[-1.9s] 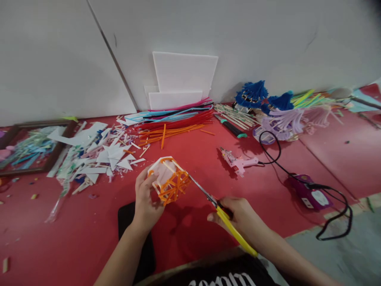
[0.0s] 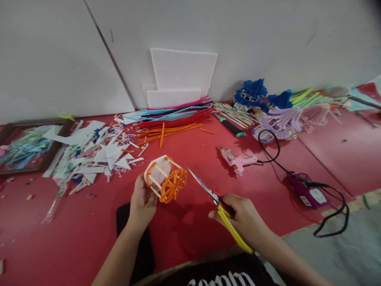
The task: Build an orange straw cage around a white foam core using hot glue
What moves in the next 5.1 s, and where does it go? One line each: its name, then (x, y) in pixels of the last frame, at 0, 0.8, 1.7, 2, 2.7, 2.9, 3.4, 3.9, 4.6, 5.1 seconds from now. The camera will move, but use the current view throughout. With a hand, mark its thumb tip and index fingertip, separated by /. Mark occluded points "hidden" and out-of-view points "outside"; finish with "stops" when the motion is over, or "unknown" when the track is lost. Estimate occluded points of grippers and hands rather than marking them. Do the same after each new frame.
orange cage frame with white foam base: (166, 180) (168, 181) (168, 182) (169, 183) (177, 179) (175, 177) (170, 174) (176, 178) (169, 178) (172, 188)
left hand: (158, 185)/(155, 175) (155, 185)/(153, 177) (155, 186)/(155, 181) (157, 187)/(158, 176) (169, 190)/(168, 175) (164, 187)/(164, 175) (157, 184)/(157, 175) (161, 184)/(158, 173) (155, 181)/(151, 171) (164, 181)/(165, 172)
right hand: (208, 208)/(229, 216) (211, 211)/(226, 213) (211, 209)/(225, 209) (212, 207)/(222, 203) (212, 210)/(231, 213) (211, 209)/(232, 214) (213, 208)/(228, 208) (211, 208)/(230, 213) (213, 209)/(223, 207) (215, 207)/(222, 200)

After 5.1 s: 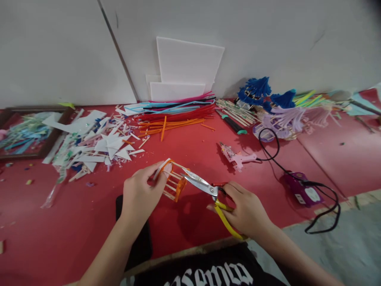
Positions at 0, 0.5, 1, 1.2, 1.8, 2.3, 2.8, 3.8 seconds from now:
orange cage frame with white foam base: (171, 180) (172, 177) (174, 177) (174, 178) (170, 175) (155, 173) (152, 174) (150, 174)
scissors with yellow and red handles: (217, 198) (218, 199) (218, 200) (219, 201) (236, 190) (239, 194) stops
left hand: (164, 172)/(165, 164) (165, 168)/(164, 161) (165, 170)/(165, 160) (165, 171)/(166, 161) (160, 177)/(160, 161) (150, 175)/(145, 162) (148, 174)/(141, 159) (147, 177)/(142, 164)
right hand: (213, 200)/(220, 194) (213, 202)/(221, 196) (211, 202)/(225, 204) (210, 202)/(227, 208) (236, 195)/(241, 195) (206, 166)/(203, 159) (203, 127)/(202, 122) unknown

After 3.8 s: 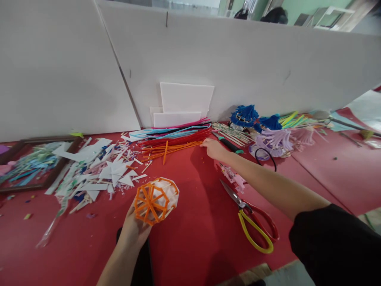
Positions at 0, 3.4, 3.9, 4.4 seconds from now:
orange cage frame with white foam base: (156, 200) (171, 196) (178, 190) (178, 190)
left hand: (152, 203)/(146, 189) (161, 195)/(158, 185) (135, 174)/(133, 163) (27, 141)/(112, 142)

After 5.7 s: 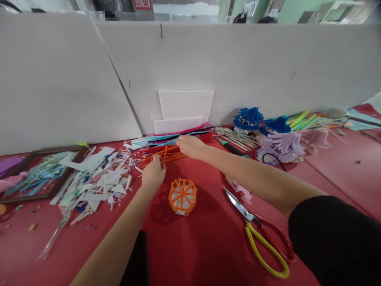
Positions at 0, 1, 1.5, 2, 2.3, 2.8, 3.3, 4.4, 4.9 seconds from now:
pink hot glue gun: (240, 188) (240, 188) (240, 188) (240, 188) (240, 188) (240, 188) (240, 188) (242, 184) (239, 171)
long orange pipe cleaner: (173, 153) (202, 224) (202, 217) (204, 219) (201, 223) (199, 216) (201, 208) (222, 223) (222, 231)
right hand: (177, 150)/(176, 146) (224, 229)/(218, 239) (213, 221)/(210, 225) (215, 225)/(215, 229) (212, 230)/(212, 235) (205, 219)/(203, 224) (202, 207)/(205, 209) (260, 192)/(245, 181) (237, 189)/(229, 184)

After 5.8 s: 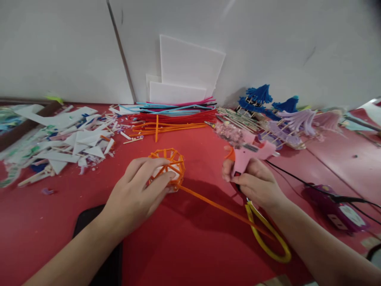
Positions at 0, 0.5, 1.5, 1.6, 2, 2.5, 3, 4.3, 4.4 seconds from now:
orange cage frame with white foam base: (169, 168) (169, 169) (175, 177) (175, 177) (176, 177) stops
pink hot glue gun: (243, 143) (236, 182) (235, 199) (235, 197) (237, 192) (240, 188) (241, 183) (239, 164) (239, 164)
long orange pipe cleaner: (220, 207) (218, 225) (212, 243) (212, 243) (212, 241) (214, 239) (214, 240) (194, 205) (193, 206)
left hand: (166, 181)/(171, 177) (165, 181)/(171, 174) (166, 181)/(166, 182) (166, 181)/(166, 182) (165, 181)/(165, 182) (164, 181)/(165, 182) (164, 182)/(165, 183) (175, 193)/(184, 190) (177, 194)/(185, 190)
right hand: (234, 178)/(234, 172) (233, 187)/(228, 186) (227, 194)/(228, 195) (229, 194)/(230, 194) (232, 190)/(235, 193) (232, 186)/(236, 192) (235, 187)/(241, 192) (205, 209)/(204, 217) (203, 211)/(205, 220)

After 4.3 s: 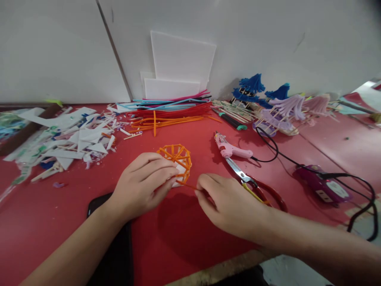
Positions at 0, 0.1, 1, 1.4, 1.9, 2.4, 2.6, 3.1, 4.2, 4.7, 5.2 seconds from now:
orange cage frame with white foam base: (176, 163) (176, 163) (177, 164) (178, 164) (178, 164) (179, 165) (179, 165) (181, 168) (187, 173) stops
long orange pipe cleaner: (192, 188) (190, 188) (190, 181) (194, 176) (192, 182) (195, 172) (195, 172) (196, 172) (201, 176) stops
left hand: (173, 177)/(182, 174) (175, 178)/(182, 174) (175, 177)/(178, 174) (175, 177)/(177, 176) (176, 177)/(178, 175) (172, 176)/(179, 176) (172, 176)/(179, 177) (176, 180)/(181, 181) (168, 180)/(183, 188) (178, 188)/(182, 171) (170, 181)/(166, 158)
right hand: (202, 191)/(202, 198) (200, 192)/(202, 200) (197, 182)/(199, 188) (201, 176)/(202, 180) (200, 183)/(200, 187) (204, 171)/(201, 174) (203, 169)/(201, 172) (201, 170)/(200, 171) (204, 176)/(198, 179) (204, 175)/(200, 180) (204, 175)/(201, 179)

